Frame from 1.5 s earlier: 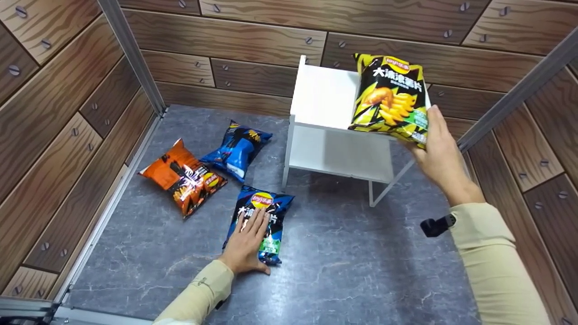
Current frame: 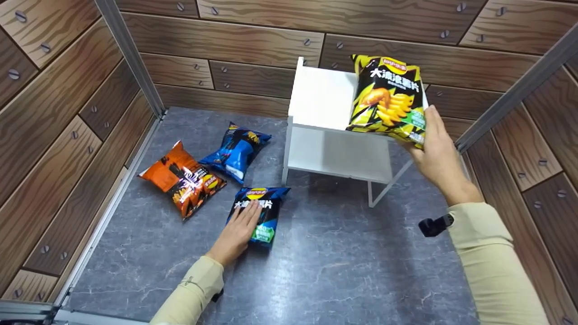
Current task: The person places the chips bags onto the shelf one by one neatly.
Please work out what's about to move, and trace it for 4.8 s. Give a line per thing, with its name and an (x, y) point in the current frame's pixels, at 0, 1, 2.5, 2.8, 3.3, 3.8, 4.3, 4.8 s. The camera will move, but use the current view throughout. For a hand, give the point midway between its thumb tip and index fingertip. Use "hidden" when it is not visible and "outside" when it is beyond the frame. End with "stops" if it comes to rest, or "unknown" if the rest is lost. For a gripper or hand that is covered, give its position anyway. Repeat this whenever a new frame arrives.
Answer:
blue and black Lay's chips bag: (256, 217) (239, 188) (261, 90) (282, 82) (312, 80) (317, 85) stops
left hand: (262, 222) (239, 195) (255, 104) (279, 89) (317, 88) (333, 95) (333, 106) (339, 115)

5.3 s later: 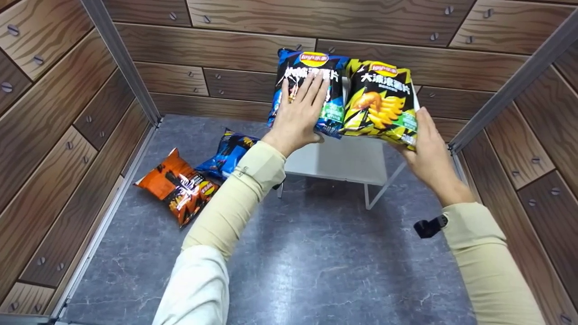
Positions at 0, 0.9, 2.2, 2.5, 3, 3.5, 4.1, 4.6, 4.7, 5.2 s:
orange Lay's chips bag: (178, 186) (178, 186) (178, 186) (172, 181) (173, 184) (181, 190) (190, 195) (192, 196) (192, 199) (203, 202)
left hand: (334, 118) (291, 90) (212, 181) (208, 195) (205, 201) (212, 205) (211, 210) (205, 210) (203, 208) (201, 198)

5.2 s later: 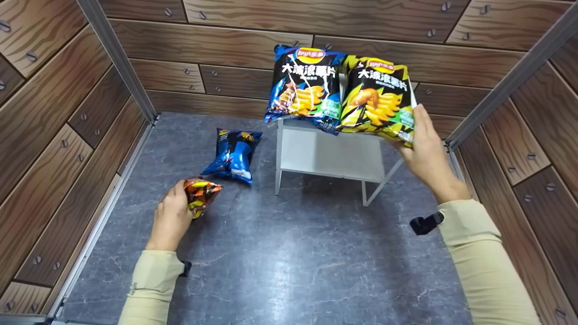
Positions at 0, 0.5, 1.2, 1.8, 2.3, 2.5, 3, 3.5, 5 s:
orange Lay's chips bag: (196, 198) (208, 193) (238, 217) (233, 216) (232, 217) (232, 215) (232, 213) (229, 211) (227, 216)
left hand: (199, 196) (209, 187) (237, 200) (231, 186) (249, 190) (256, 200) (261, 216) (261, 219) (235, 223)

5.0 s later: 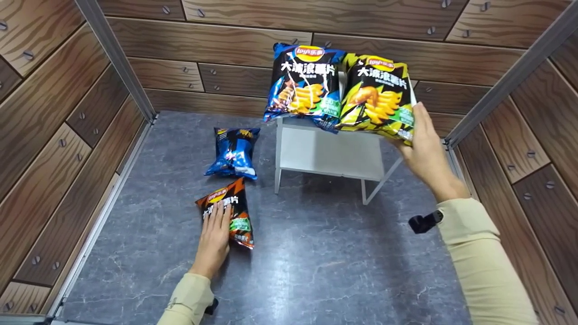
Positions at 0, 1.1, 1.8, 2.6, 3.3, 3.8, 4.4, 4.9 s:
orange Lay's chips bag: (227, 215) (258, 216) (294, 210) (324, 183) (340, 165) (349, 160) (358, 158) (359, 158)
left hand: (235, 222) (261, 223) (295, 211) (326, 186) (351, 173) (363, 170) (371, 168) (372, 167)

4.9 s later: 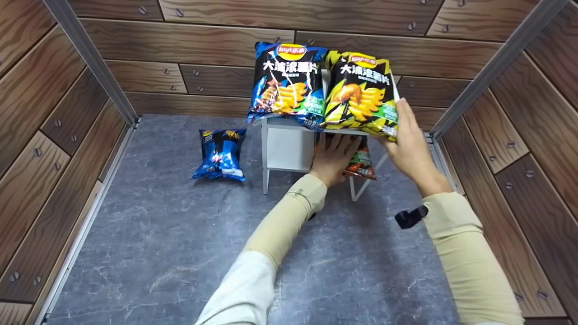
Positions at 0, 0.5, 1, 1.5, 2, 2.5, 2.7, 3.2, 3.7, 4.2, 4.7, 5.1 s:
blue and black Lay's chips bag: (220, 154) (220, 154) (220, 154) (220, 154) (220, 154) (220, 154) (219, 154) (221, 161) (220, 168) (220, 169) (221, 177) (222, 185)
left hand: (359, 163) (355, 167) (326, 177) (280, 183) (246, 172) (243, 168) (242, 172) (239, 176) (238, 182) (237, 185) (237, 188) (234, 198)

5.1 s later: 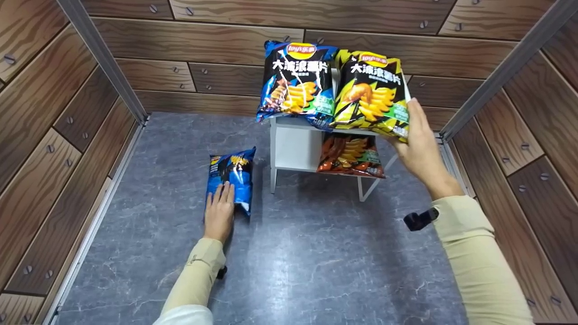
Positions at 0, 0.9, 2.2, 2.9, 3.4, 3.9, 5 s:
blue and black Lay's chips bag: (229, 183) (231, 173) (221, 190) (216, 193) (214, 194) (213, 194) (222, 194)
left hand: (241, 197) (226, 184) (214, 197) (241, 204) (240, 214) (230, 205) (224, 199)

